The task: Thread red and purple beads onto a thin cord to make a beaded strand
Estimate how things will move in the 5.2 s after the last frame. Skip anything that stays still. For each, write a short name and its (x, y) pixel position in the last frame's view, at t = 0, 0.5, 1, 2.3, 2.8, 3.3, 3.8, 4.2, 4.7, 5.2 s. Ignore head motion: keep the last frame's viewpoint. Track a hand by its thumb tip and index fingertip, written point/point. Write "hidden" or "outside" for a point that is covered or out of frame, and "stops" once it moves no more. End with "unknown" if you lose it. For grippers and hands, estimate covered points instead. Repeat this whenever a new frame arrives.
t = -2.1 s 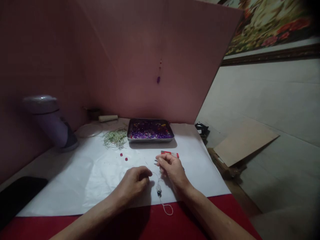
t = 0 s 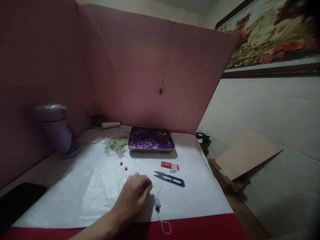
red bead: (126, 169) (126, 169) (126, 169) (126, 169) (126, 169) (136, 173) (149, 179) stops
left hand: (148, 185)/(150, 191) (148, 189)/(150, 195) (145, 178)/(148, 178) (149, 182)/(149, 188) (125, 164)/(126, 166) (141, 170)/(140, 170) (151, 178)/(151, 177) (151, 179)/(150, 177) stops

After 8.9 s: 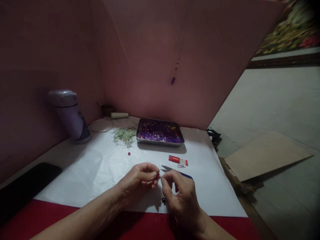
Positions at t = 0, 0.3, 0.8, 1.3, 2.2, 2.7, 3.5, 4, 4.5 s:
right hand: (166, 179)/(164, 186) (165, 179)/(165, 187) (165, 179)/(164, 186) (166, 178)/(162, 180) (167, 183)/(166, 183) (166, 183)/(165, 183) (166, 184)/(165, 184) (166, 182)/(165, 174) (166, 179)/(162, 181)

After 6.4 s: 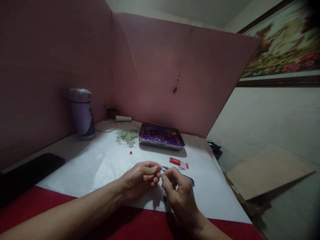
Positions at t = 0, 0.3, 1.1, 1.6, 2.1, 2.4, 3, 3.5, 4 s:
right hand: (163, 175)/(165, 185) (164, 175)/(165, 185) (164, 175)/(166, 185) (164, 176)/(165, 185) (163, 175)/(166, 185) (163, 176)/(166, 185) (163, 175)/(162, 181) (162, 177)/(161, 172) (164, 174)/(161, 174)

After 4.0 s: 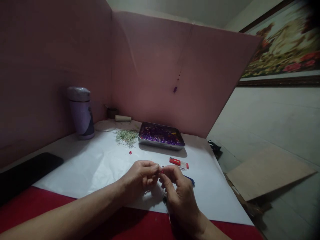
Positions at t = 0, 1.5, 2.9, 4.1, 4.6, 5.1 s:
red bead: (160, 174) hidden hidden (162, 183) (163, 184) (164, 184)
left hand: (161, 167)/(160, 172) (163, 172)/(160, 175) (157, 172)/(157, 178) (156, 170)/(159, 170) (150, 178)/(154, 182) (156, 182)/(159, 183)
right hand: (164, 175)/(161, 174) (165, 175)/(163, 169) (164, 177)/(159, 177) (168, 168)/(168, 172) (172, 165)/(173, 168) (173, 164)/(173, 168)

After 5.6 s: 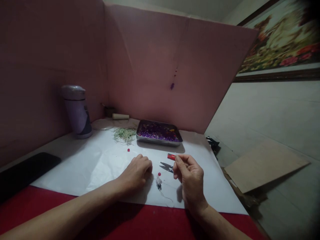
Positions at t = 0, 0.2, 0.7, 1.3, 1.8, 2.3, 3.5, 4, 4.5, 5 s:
thin white cord with black bead: (159, 186) (158, 184) (156, 184) (155, 183) stops
left hand: (145, 172)/(149, 176) (145, 172)/(148, 176) (137, 148)/(140, 150) (154, 155)/(152, 160) (155, 164)/(150, 173) (144, 145)/(141, 155) (158, 162)/(156, 163) (158, 163)/(158, 163) (158, 163)/(156, 163) (158, 164)/(159, 162)
right hand: (176, 155)/(176, 159) (176, 155)/(177, 160) (171, 157)/(172, 161) (163, 165)/(162, 172) (160, 169)/(158, 176) (161, 168)/(161, 176) (166, 169)/(166, 175) (164, 172)/(164, 177) stops

